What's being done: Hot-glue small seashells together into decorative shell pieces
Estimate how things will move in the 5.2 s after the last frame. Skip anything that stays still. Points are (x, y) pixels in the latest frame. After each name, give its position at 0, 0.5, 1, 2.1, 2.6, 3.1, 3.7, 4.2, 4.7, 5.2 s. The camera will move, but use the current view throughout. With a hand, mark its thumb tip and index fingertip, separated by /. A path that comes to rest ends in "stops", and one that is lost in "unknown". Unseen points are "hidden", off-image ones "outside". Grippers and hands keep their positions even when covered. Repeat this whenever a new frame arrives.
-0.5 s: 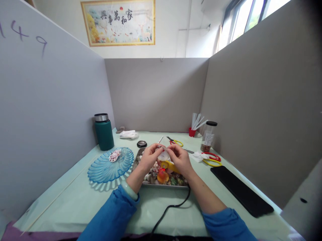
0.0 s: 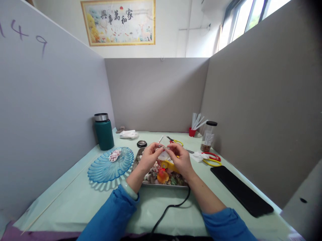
yellow hot glue gun: (169, 165) (169, 165) (169, 165) (163, 162) (172, 141) (169, 149) stops
white seashell piece with red accents: (164, 154) (164, 154) (164, 153) (153, 148) stops
left hand: (165, 148)/(164, 148) (165, 147)/(164, 148) (165, 148)/(164, 147) (153, 141)/(153, 143) (151, 142)/(151, 143) (157, 143)/(155, 144) (156, 142)/(154, 144) (154, 142)/(152, 143) stops
right hand: (167, 150)/(167, 148) (167, 150)/(167, 149) (168, 149)/(168, 149) (167, 168)/(168, 161) (174, 149)/(171, 146) (165, 157)/(164, 154) stops

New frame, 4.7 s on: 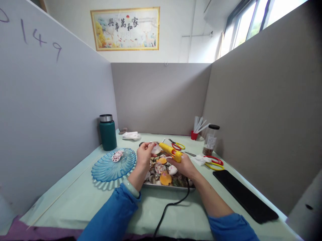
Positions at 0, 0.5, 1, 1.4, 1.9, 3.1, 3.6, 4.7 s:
right hand: (168, 159)/(166, 156) (168, 158)/(167, 156) (173, 162)/(167, 155) (170, 162)/(166, 157) (171, 162)/(166, 156) (170, 160)/(167, 158) stops

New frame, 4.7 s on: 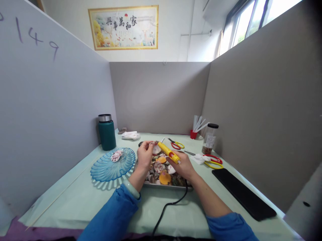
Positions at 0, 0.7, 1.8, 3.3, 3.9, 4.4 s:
yellow hot glue gun: (169, 153) (170, 152) (169, 152) (170, 152) (177, 146) (179, 146)
white seashell piece with red accents: (156, 149) (156, 149) (156, 149) (157, 149) (163, 154) (165, 155)
left hand: (155, 142)/(155, 143) (155, 142)/(155, 143) (155, 142)/(154, 143) (156, 142)/(155, 142) (164, 147)/(163, 148) (166, 148)/(164, 150)
right hand: (167, 158)/(168, 158) (167, 157)/(167, 156) (167, 158)/(167, 158) (168, 157)/(167, 156) (171, 153)/(172, 152) (172, 152)/(173, 152)

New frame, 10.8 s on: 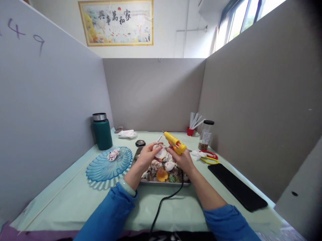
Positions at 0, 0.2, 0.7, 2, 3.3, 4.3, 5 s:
yellow hot glue gun: (176, 143) (174, 144) (169, 148) stops
white seashell piece with red accents: (160, 152) (157, 149) (154, 147) (154, 148) (154, 147) (151, 145) (151, 145)
left hand: (163, 147)/(164, 144) (160, 144)/(158, 145) (157, 143)/(155, 142) (155, 142)/(152, 143) (156, 142)/(152, 143) (151, 140)/(148, 141) (151, 141)/(148, 141)
right hand: (168, 149)/(169, 150) (168, 150)/(168, 150) (165, 154)/(166, 155) stops

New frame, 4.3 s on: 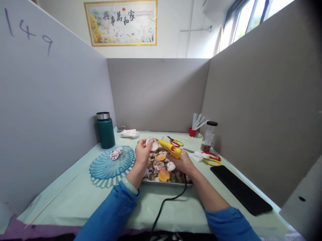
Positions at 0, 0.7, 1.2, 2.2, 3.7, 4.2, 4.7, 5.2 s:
yellow hot glue gun: (171, 149) (171, 149) (171, 148) (172, 148) (177, 144) stops
white seashell piece with red accents: (153, 145) (154, 144) (156, 146) (156, 146) (163, 152) stops
left hand: (153, 140)/(150, 141) (154, 140)/(151, 140) (156, 142)/(154, 142) (156, 142)/(154, 142) (163, 143)/(165, 148) (163, 143)/(164, 148) (166, 146)/(167, 148) (167, 148)/(165, 149)

